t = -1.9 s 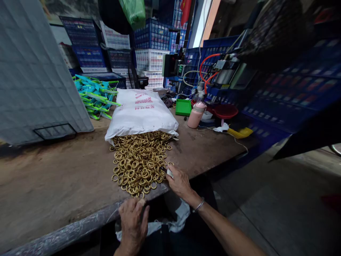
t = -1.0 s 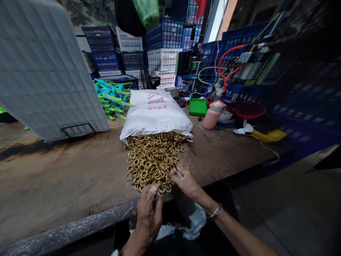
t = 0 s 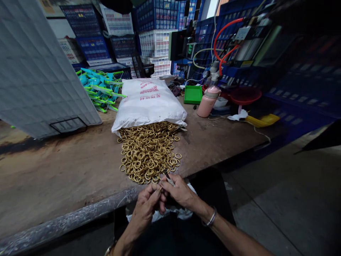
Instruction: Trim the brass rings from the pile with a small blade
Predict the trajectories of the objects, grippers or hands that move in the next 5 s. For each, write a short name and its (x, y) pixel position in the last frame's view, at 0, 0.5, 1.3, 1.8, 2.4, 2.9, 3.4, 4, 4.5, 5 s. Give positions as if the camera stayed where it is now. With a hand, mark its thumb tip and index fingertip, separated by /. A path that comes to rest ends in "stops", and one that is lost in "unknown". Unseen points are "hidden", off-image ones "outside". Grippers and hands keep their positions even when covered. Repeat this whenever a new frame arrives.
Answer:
small blade with white-wrapped handle: (169, 180) (166, 190) (180, 152) (172, 177) (168, 183) (167, 191) (165, 194) (170, 192) (161, 182) (170, 175)
brass ring: (159, 186) (158, 189) (161, 207) hidden hidden hidden hidden hidden hidden hidden
brass ring: (178, 156) (178, 156) (170, 174) (164, 187) (159, 188) (157, 189) (158, 191) (157, 206) (142, 213) hidden
left hand: (160, 190)/(164, 197) (161, 190)/(161, 196) (162, 194)/(164, 198) (161, 192)/(161, 185) (160, 190)/(161, 201) (156, 189)/(158, 199) (157, 193)/(158, 202) (153, 204)/(158, 220) (149, 194)/(152, 190) (153, 181)/(155, 180)
right hand: (161, 182)/(163, 189) (171, 194)/(164, 192) (183, 155)/(182, 154) (167, 181)/(167, 183) (160, 185)/(163, 190) (167, 193)/(165, 197) (169, 199)/(164, 200) (174, 197)/(167, 195) (169, 183)/(163, 179) (161, 177)/(163, 182)

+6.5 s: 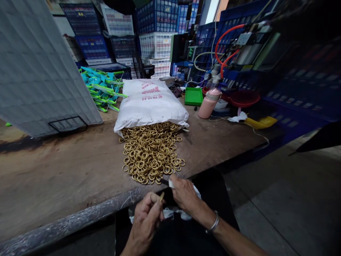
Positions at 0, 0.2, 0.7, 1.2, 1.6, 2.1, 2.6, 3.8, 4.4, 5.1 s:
small blade with white-wrapped handle: (169, 183) (168, 181) (160, 181) (171, 174) (168, 176) (168, 176) (162, 186) (188, 157) (169, 176) (169, 177)
brass ring: (161, 197) (159, 199) (149, 204) hidden hidden hidden hidden hidden hidden hidden
brass ring: hidden hidden hidden hidden hidden hidden hidden (184, 161) (159, 183) (159, 184)
left hand: (162, 198)/(161, 207) (157, 199)/(160, 208) (149, 190)/(152, 195) (156, 177)/(156, 175) (160, 180)/(159, 187) (158, 182)/(158, 190) (158, 184)/(156, 191) (161, 188)/(162, 192) (157, 182)/(157, 184) (160, 185)/(160, 193)
right hand: (176, 188)/(170, 185) (174, 184)/(169, 182) (167, 184)/(162, 179) (163, 173)/(164, 180) (160, 175)/(164, 182) (161, 175)/(163, 182) (168, 190)/(161, 187) (186, 160)/(185, 161) (161, 179)/(163, 181) (161, 177)/(164, 184)

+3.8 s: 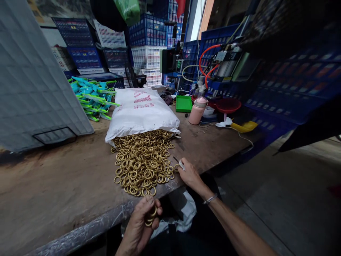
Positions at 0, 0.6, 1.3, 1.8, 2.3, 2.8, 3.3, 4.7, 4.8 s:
small blade with white-wrapped handle: (180, 164) (161, 186) (162, 187) (159, 196) (175, 168) (170, 165) (165, 180) (161, 185) (160, 185)
brass ring: (176, 168) (152, 194) (152, 195) (151, 195) (152, 204) (151, 210) hidden hidden hidden
left hand: (154, 199)/(155, 203) (149, 193)/(150, 195) (153, 196)/(153, 204) (153, 199)/(151, 208) (153, 198)/(159, 208) (152, 200)/(155, 202) (153, 191)/(152, 186) (153, 196)/(154, 202) (152, 195)/(153, 202)
right hand: (179, 167)/(178, 168) (153, 190)/(156, 191) (154, 187)/(157, 195) (165, 201)/(157, 199) (172, 167)/(172, 171) (171, 168)/(170, 170) (159, 185)/(161, 188) (154, 189)/(156, 195) (154, 188)/(156, 195)

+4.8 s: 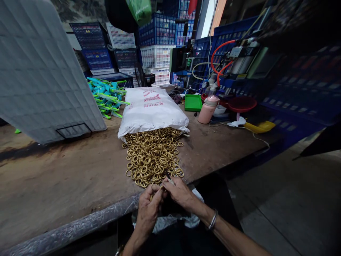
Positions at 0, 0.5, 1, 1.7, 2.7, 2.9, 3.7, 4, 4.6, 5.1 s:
small blade with white-wrapped handle: (170, 180) (169, 182) (169, 183) (165, 190) (124, 179) (123, 175) (118, 180) (115, 183) (151, 193) (167, 198)
brass ring: (129, 174) (129, 174) (129, 174) (129, 174) hidden hidden hidden hidden (144, 201) (158, 203)
left hand: (163, 188)/(163, 195) (161, 189)/(163, 197) (160, 189)/(162, 195) (157, 187)/(157, 196) (112, 208)/(117, 201) (107, 208)/(111, 209) (111, 199)/(114, 201) (112, 198)/(113, 192) (141, 200)/(142, 204) (156, 203)/(157, 213)
right hand: (164, 182)/(166, 189) (163, 184)/(164, 190) (163, 183)/(164, 190) (169, 196)/(161, 192) (132, 178)/(130, 176) (130, 172)/(130, 172) unknown

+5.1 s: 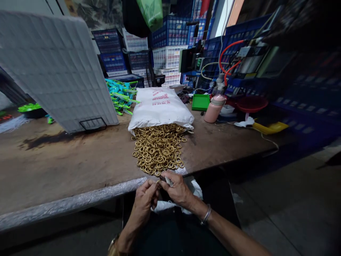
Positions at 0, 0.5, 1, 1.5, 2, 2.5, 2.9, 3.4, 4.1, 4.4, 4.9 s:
small blade with white-wrapped handle: (167, 181) (173, 177) (176, 178) (170, 184) (175, 166) (175, 160) (181, 159) (182, 162) (178, 166) (179, 166) (177, 169)
brass ring: (158, 183) (167, 181) (168, 178) (167, 178) hidden hidden hidden hidden hidden hidden hidden
brass ring: hidden hidden hidden hidden hidden (172, 166) (172, 161) (173, 164) (170, 173) stops
left hand: (157, 182)/(157, 191) (167, 182)/(167, 190) (166, 178)/(166, 186) (168, 183)/(167, 193) (170, 187)/(170, 192) (176, 190)/(176, 193) (168, 162)/(167, 158) (166, 164)/(165, 169) (167, 174)/(171, 170) (168, 175)/(170, 174) (170, 172)/(170, 180)
right hand: (160, 181)/(160, 181) (166, 178)/(169, 186) (171, 178)/(171, 184) (179, 187)/(173, 185) (177, 168)/(173, 164) (174, 162)/(175, 164) (173, 158)/(173, 163) (174, 162)/(174, 166) (172, 174)/(172, 175) (173, 167)/(174, 176) (171, 170)/(173, 177)

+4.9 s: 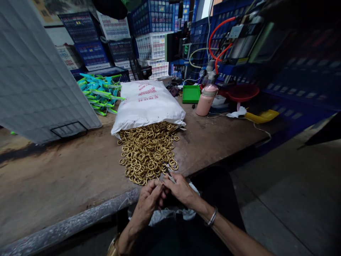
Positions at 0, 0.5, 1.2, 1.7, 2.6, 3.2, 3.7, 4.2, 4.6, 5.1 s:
small blade with white-wrapped handle: (170, 177) (167, 185) (173, 171) (166, 165) (171, 172) (169, 178) (171, 175) (167, 171) (171, 171) (168, 173)
brass ring: (161, 183) (160, 182) (159, 190) (153, 195) hidden hidden hidden hidden hidden hidden
brass ring: hidden hidden hidden hidden (163, 179) (162, 180) (163, 188) (156, 188) hidden hidden
brass ring: hidden hidden hidden hidden hidden hidden hidden hidden (166, 172) (160, 183)
left hand: (163, 184)/(163, 192) (162, 183)/(161, 189) (160, 189)/(163, 194) (154, 182)/(156, 190) (163, 180)/(165, 185) (159, 179)/(161, 186) (161, 187)/(161, 193) (157, 185)/(159, 183) (156, 180)/(157, 181) (157, 184)/(161, 180)
right hand: (164, 179)/(166, 187) (171, 190)/(165, 190) (174, 174)/(171, 171) (168, 168)/(167, 166) (164, 174)/(166, 181) (167, 179)/(166, 184) (177, 180)/(170, 177) (170, 173)/(169, 170) (169, 172)/(169, 174) (162, 183)/(164, 182)

